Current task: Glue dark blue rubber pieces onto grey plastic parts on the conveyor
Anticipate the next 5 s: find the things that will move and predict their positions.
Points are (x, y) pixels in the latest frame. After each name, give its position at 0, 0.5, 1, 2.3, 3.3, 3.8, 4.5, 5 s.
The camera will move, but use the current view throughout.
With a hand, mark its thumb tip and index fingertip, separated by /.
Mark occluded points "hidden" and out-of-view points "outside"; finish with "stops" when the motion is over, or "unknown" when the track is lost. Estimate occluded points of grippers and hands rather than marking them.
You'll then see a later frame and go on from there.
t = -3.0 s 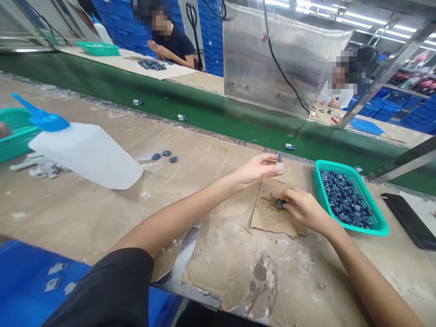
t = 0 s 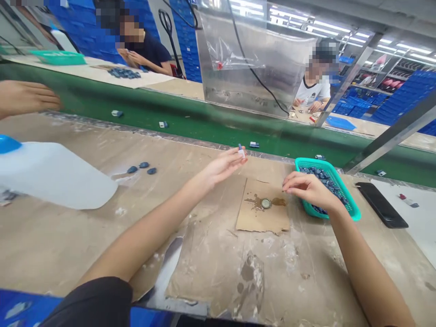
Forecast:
grey plastic part: (242, 153) (239, 166) (259, 187) (264, 202) (267, 152) stops
grey plastic part: (163, 124) (163, 124) (163, 124) (163, 124) (214, 141) (239, 149) (231, 181) (247, 186)
dark blue rubber piece: (284, 190) (263, 204) (280, 181) (275, 200) (271, 153) stops
dark blue rubber piece: hidden hidden hidden hidden hidden hidden (260, 206) (273, 186)
left hand: (241, 154)/(244, 149) (251, 166)/(251, 162) (266, 194)/(263, 183) (270, 204)/(276, 194) (226, 142)/(225, 140) (232, 150)/(234, 147) (257, 174)/(260, 166) (265, 185)/(264, 177)
right hand: (287, 190)/(283, 192) (270, 204)/(268, 204) (281, 185)/(290, 183) (279, 200)/(282, 193) (309, 181)/(308, 181) (312, 178)/(308, 175) (273, 203)/(268, 206) (278, 187)/(288, 184)

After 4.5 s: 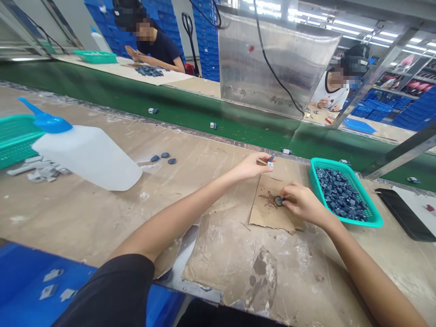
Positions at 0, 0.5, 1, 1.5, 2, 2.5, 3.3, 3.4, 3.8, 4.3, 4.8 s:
grey plastic part: (270, 163) (283, 171) (287, 177) (298, 201) (279, 136) (354, 153) stops
grey plastic part: (213, 125) (213, 125) (213, 125) (213, 125) (213, 125) (258, 138) (287, 161) (284, 161) (290, 168) (295, 178) (316, 190)
dark blue rubber piece: (279, 200) (295, 179) (291, 180) (308, 202) (280, 137) (291, 143) stops
dark blue rubber piece: hidden hidden hidden hidden hidden (318, 175) (279, 201) (278, 200) (291, 184) (291, 182) (310, 201)
left hand: (273, 170)/(276, 163) (281, 181)/(281, 173) (284, 186)/(285, 180) (303, 196)/(308, 192) (264, 143)/(262, 136) (250, 143)/(249, 141) (273, 171)/(276, 161) (273, 169)/(275, 160) (278, 180)/(276, 170) (281, 188)/(283, 182) (297, 202)/(303, 200)
right hand: (287, 201)/(283, 203) (295, 184)/(305, 182) (292, 185)/(306, 187) (312, 199)/(311, 189) (337, 186)/(325, 185) (316, 177)/(314, 173) (286, 203)/(279, 206) (284, 202)/(280, 204) (291, 189)/(300, 185) (292, 188)/(305, 189) (312, 210)/(302, 188)

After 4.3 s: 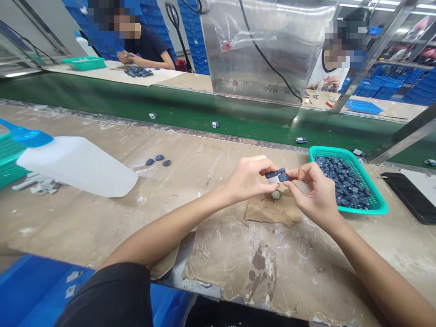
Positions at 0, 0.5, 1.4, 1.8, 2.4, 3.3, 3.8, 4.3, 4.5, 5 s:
grey plastic part: (274, 176) (284, 197) (281, 134) stops
grey plastic part: (215, 124) (215, 124) (241, 128) (246, 129) (261, 159) (268, 170) (269, 176) (280, 183) (276, 151) (269, 130)
grey plastic part: (153, 115) (153, 115) (153, 115) (153, 115) (153, 115) (153, 115) (153, 115) (153, 115) (153, 115) (208, 131)
dark blue rubber piece: (283, 176) (297, 198) (284, 134) (284, 134) (284, 134) (284, 134) hidden hidden hidden hidden
dark blue rubber piece: hidden hidden hidden hidden (288, 179) (282, 171) (275, 176) (287, 181) (281, 151) (271, 131)
left hand: (275, 182)/(277, 176) (288, 198)/(294, 195) (251, 131)/(249, 128) (250, 134)/(248, 126) (265, 162)/(266, 154) (274, 182)/(271, 168) (278, 185)/(274, 176) (282, 187)/(286, 182) (276, 159)/(279, 154) (236, 135)/(242, 132)
right hand: (286, 181)/(300, 182) (303, 207)/(295, 182) (335, 172)/(334, 170) (334, 171)/(329, 167) (292, 180)/(290, 178) (288, 176)/(301, 173) (281, 179)/(298, 176) (289, 183)/(286, 173) (310, 167)/(306, 157) (346, 173)/(336, 171)

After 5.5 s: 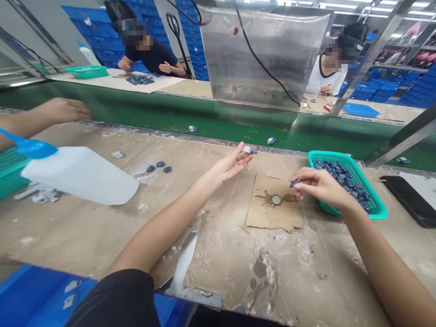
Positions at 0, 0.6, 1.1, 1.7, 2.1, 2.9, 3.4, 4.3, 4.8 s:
grey plastic part: (247, 149) (251, 170) (264, 177) (265, 186) (270, 192) (268, 135) (272, 143) stops
grey plastic part: (193, 128) (193, 128) (193, 128) (193, 128) (193, 128) (193, 128) (247, 129) (249, 172) (255, 174)
dark blue rubber piece: (294, 183) (274, 201) (283, 178) (278, 185) (282, 192) (270, 135) (276, 143) stops
left hand: (244, 145)/(246, 150) (259, 174)/(263, 164) (269, 186)/(273, 174) (274, 193)/(275, 184) (276, 197)/(279, 189) (263, 142)/(262, 138) (246, 136)/(249, 133) (269, 171)/(269, 164) (270, 180)/(270, 170)
right hand: (296, 186)/(292, 184) (283, 198)/(276, 205) (285, 181)/(302, 177) (282, 188)/(302, 188) (281, 201)/(296, 187) (337, 182)/(331, 178) (337, 175)/(333, 171) (280, 196)/(275, 197) (280, 198)/(281, 199)

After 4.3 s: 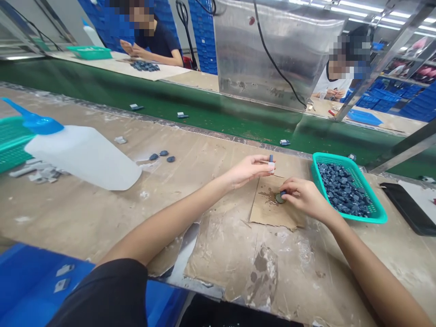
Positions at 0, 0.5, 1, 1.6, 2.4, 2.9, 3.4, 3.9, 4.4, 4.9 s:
grey plastic part: (271, 163) (270, 169) (279, 182) (286, 193) (273, 132) stops
grey plastic part: (182, 115) (182, 115) (182, 115) (182, 115) (182, 115) (240, 116) (276, 139) (287, 166) (300, 181) (301, 186)
dark blue rubber piece: (282, 194) (280, 197) (287, 182) (296, 194) (273, 133) stops
dark blue rubber piece: hidden hidden hidden hidden hidden (332, 168) (312, 180) (283, 199) (305, 183) (302, 185)
left hand: (276, 168)/(276, 162) (276, 178)/(276, 169) (282, 192)/(280, 183) (287, 198)/(292, 190) (250, 131)/(250, 127) (235, 129)/(238, 127) (263, 140)/(266, 137) (276, 167)/(282, 155) (287, 183)/(288, 174) (288, 187)/(289, 181)
right hand: (284, 195)/(279, 195) (284, 196)/(285, 198) (286, 187)/(300, 184) (298, 198)/(282, 179) (346, 186)/(336, 184) (332, 170)/(329, 168) (304, 182)/(300, 179) (285, 200)/(279, 194) (301, 180)/(311, 171) (294, 185)/(306, 177)

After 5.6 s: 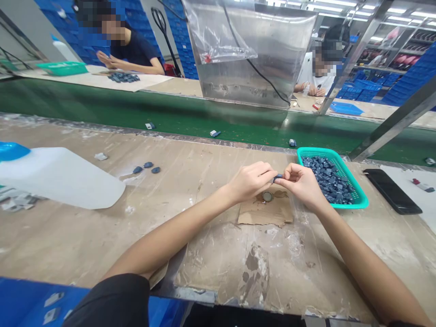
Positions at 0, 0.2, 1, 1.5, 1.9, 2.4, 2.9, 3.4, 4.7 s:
grey plastic part: (275, 179) (255, 145) (253, 145) (253, 145) (253, 145) (253, 145) (253, 145) (253, 145) hidden
grey plastic part: (215, 134) (215, 134) (243, 148) (253, 160) (263, 175) (263, 180) (246, 142) (248, 137) (248, 137)
grey plastic part: (149, 126) (149, 126) (149, 126) (149, 126) (149, 126) (149, 126) (149, 126) (213, 133) (252, 175)
dark blue rubber piece: (279, 177) (258, 145) (256, 146) (256, 146) (256, 146) (256, 146) (256, 146) hidden hidden
dark blue rubber piece: hidden hidden (278, 182) (268, 195) (279, 175) (272, 178) (249, 141) (251, 137) (251, 137)
left hand: (273, 179)/(274, 177) (257, 151)/(258, 146) (240, 147)/(245, 143) (259, 168)/(261, 159) (267, 182)/(265, 175) (266, 183)/(265, 181) (246, 145)/(247, 141) (215, 137)/(215, 135) (265, 184)/(263, 177)
right hand: (275, 177)/(287, 179) (323, 169)/(314, 165) (279, 185)/(278, 182) (271, 196)/(266, 198) (277, 177)/(286, 166) (267, 184)/(281, 178) (330, 178)/(324, 177) (331, 177)/(326, 175) (273, 176)/(286, 171)

